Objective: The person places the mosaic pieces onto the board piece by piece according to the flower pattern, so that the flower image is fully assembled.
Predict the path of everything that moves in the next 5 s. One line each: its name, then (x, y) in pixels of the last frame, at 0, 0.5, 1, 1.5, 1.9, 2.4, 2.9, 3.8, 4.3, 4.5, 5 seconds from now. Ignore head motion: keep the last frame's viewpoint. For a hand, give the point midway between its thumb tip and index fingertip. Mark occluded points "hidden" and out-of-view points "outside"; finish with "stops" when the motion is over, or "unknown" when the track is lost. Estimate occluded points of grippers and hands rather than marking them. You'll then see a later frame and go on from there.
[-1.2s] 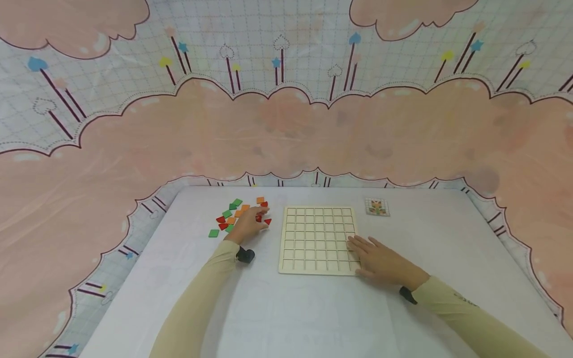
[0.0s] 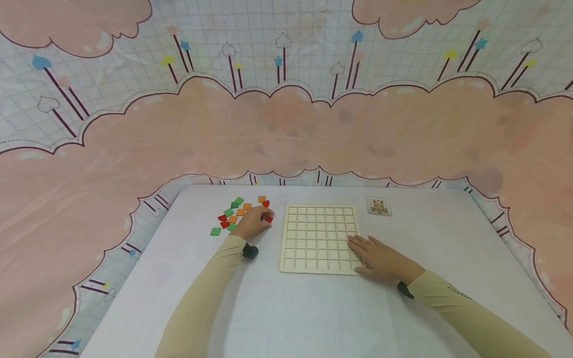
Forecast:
red triangle mosaic piece: (269, 219) (269, 218) (269, 218) (273, 213) (288, 208) (305, 210) (317, 212) (320, 218) stops
left hand: (268, 220) (267, 220) (266, 220) (270, 216) (285, 211) (302, 212) (314, 214) (314, 217) (315, 217) (315, 217) (308, 210)

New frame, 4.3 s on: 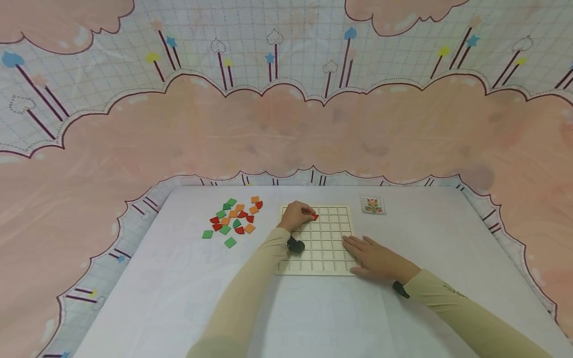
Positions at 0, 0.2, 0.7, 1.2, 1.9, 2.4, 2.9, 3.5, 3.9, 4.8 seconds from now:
left hand: (309, 216) (309, 216) (302, 209) (276, 204) (250, 215) (246, 219) (246, 220) (248, 219) (245, 220) (251, 223)

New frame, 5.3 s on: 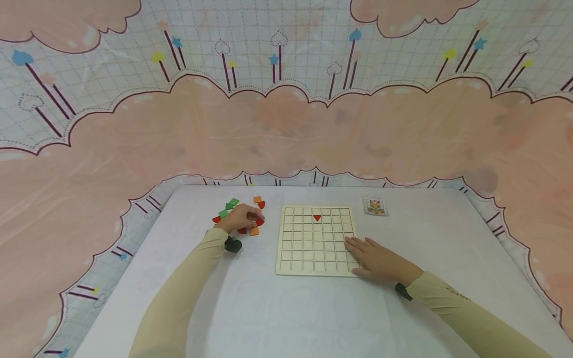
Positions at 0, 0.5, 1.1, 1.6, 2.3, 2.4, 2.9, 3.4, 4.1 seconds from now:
red quarter-circle mosaic piece: (259, 222) (256, 221) (255, 222) (253, 221) (254, 221) (255, 221) (274, 213) (293, 212) (305, 216)
left hand: (254, 223) (251, 219) (249, 220) (248, 221) (249, 222) (249, 221) (267, 213) (288, 213) (299, 217)

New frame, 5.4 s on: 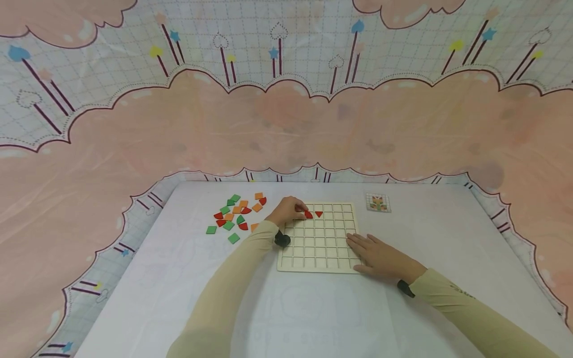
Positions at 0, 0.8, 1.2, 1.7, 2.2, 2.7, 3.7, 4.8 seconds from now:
red quarter-circle mosaic piece: (262, 201) (262, 201) (262, 201) (262, 201) (264, 200) (272, 208) stops
left hand: (302, 215) (302, 215) (285, 204) (261, 199) (261, 203) (266, 208) (268, 208) (272, 211)

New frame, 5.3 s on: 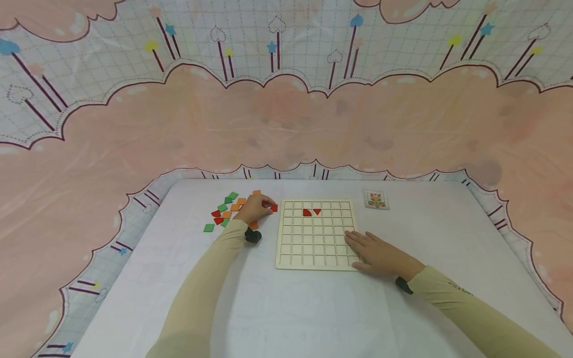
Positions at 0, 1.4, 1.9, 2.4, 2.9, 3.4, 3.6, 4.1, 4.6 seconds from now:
red quarter-circle mosaic piece: (274, 208) (275, 205) (299, 203) (320, 207) (326, 209) stops
left hand: (269, 209) (271, 206) (294, 205) (314, 208) (320, 210) stops

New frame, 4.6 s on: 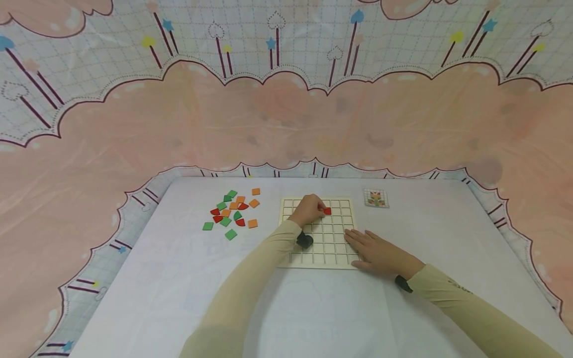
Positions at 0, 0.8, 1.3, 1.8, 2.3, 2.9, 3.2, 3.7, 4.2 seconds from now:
left hand: (320, 212) (304, 206) (300, 210) (296, 208) (266, 201) (247, 215) (248, 222) stops

